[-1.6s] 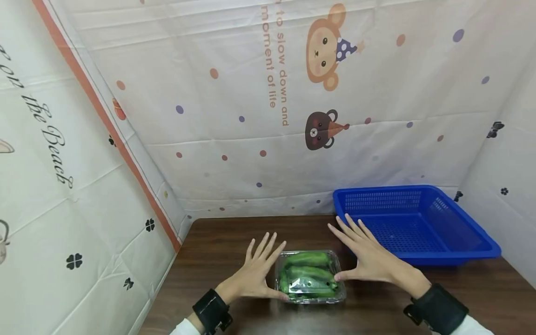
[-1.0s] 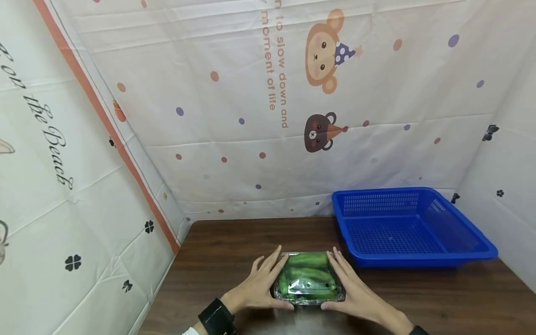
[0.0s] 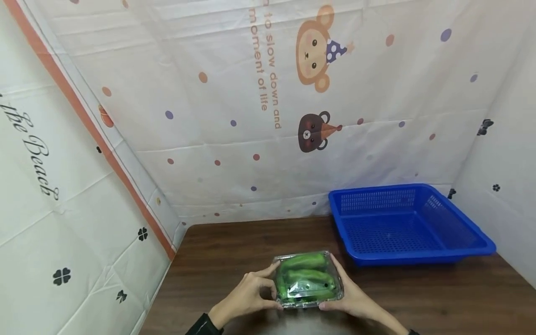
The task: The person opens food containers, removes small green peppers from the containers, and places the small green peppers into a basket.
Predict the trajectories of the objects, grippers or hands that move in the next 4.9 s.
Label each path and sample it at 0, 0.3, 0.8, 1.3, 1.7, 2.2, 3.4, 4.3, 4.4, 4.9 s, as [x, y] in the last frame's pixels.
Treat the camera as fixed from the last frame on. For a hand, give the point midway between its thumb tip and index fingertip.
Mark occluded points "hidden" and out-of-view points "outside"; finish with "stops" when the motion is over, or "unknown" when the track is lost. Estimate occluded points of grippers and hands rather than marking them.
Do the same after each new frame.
clear plastic clamshell container: [307, 280] [308, 278] [307, 276] [308, 275] [308, 274] [303, 268] [300, 270] [303, 266] stops
long green pepper: [305, 262] [306, 260] [305, 259] [306, 255] [306, 255] [302, 250] stops
large thick green pepper: [311, 289] [312, 287] [310, 285] [311, 282] [312, 282] [308, 276] stops
green pepper with curved stem: [309, 275] [310, 274] [308, 273] [309, 269] [309, 269] [305, 263] stops
left hand: [280, 310] [284, 307] [279, 306] [280, 297] [279, 280] stops
right hand: [329, 280] [331, 280] [327, 277] [329, 278] [337, 292] [334, 289] [332, 266] [325, 214] [324, 215] [308, 226]

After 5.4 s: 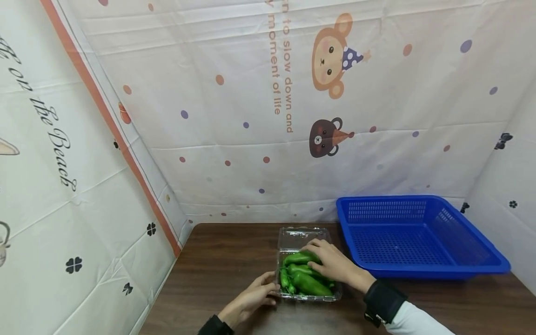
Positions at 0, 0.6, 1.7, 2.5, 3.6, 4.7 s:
long green pepper: [302, 258] [302, 258] [332, 200] [369, 224] [360, 246] [360, 249]
right hand: [307, 261] [306, 261] [333, 199] [372, 218] [366, 236] [321, 218]

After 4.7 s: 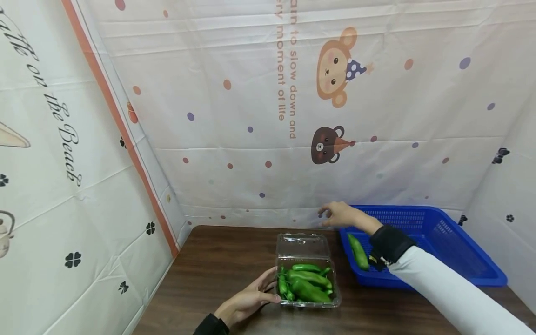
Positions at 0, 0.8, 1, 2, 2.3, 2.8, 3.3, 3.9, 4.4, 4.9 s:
large thick green pepper: [309, 291] [305, 290] [303, 288] [304, 261] [313, 234] [346, 205] [374, 217] [376, 240] [375, 252] [378, 257]
right hand: [321, 223] [297, 289] [298, 293] [299, 261] [306, 227] [342, 192] [373, 203] [375, 226] [373, 242] [376, 247]

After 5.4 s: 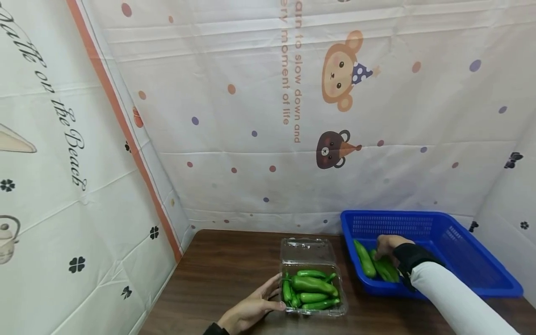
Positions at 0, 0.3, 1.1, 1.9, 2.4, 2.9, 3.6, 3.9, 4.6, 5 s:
green pepper with curved stem: [314, 285] [314, 285] [314, 285] [301, 284] [298, 281] [324, 226] [369, 218] [377, 234] [364, 250] [362, 252]
right hand: [380, 258] [379, 254] [323, 243] [302, 291] [297, 283] [318, 219] [366, 206] [377, 227] [367, 241] [366, 235]

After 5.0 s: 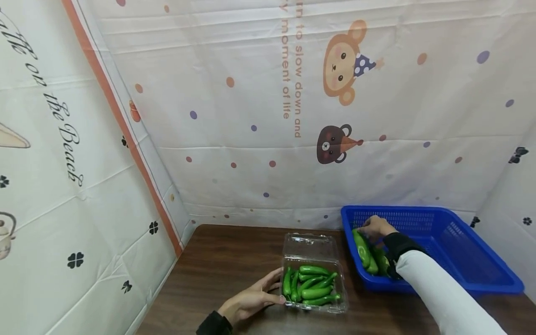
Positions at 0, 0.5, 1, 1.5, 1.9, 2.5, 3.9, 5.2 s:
bunch of small green peppers: [313, 273] [313, 273] [313, 273] [307, 274] [306, 274] [309, 270] [314, 260] [374, 231]
right hand: [366, 231] [357, 217] [313, 249] [309, 278] [309, 280] [309, 276] [314, 264] [375, 229]

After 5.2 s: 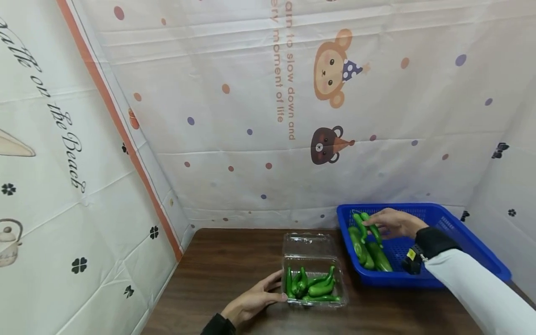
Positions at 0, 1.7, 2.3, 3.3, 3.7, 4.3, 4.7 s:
bunch of small green peppers: [367, 227] [374, 253] stops
bunch of slender green peppers: [301, 283] [301, 283] [299, 284] [297, 279] [299, 248] [356, 210] [372, 239]
right hand: [369, 226] [333, 226] [302, 289] [290, 280] [292, 244] [353, 204] [371, 231]

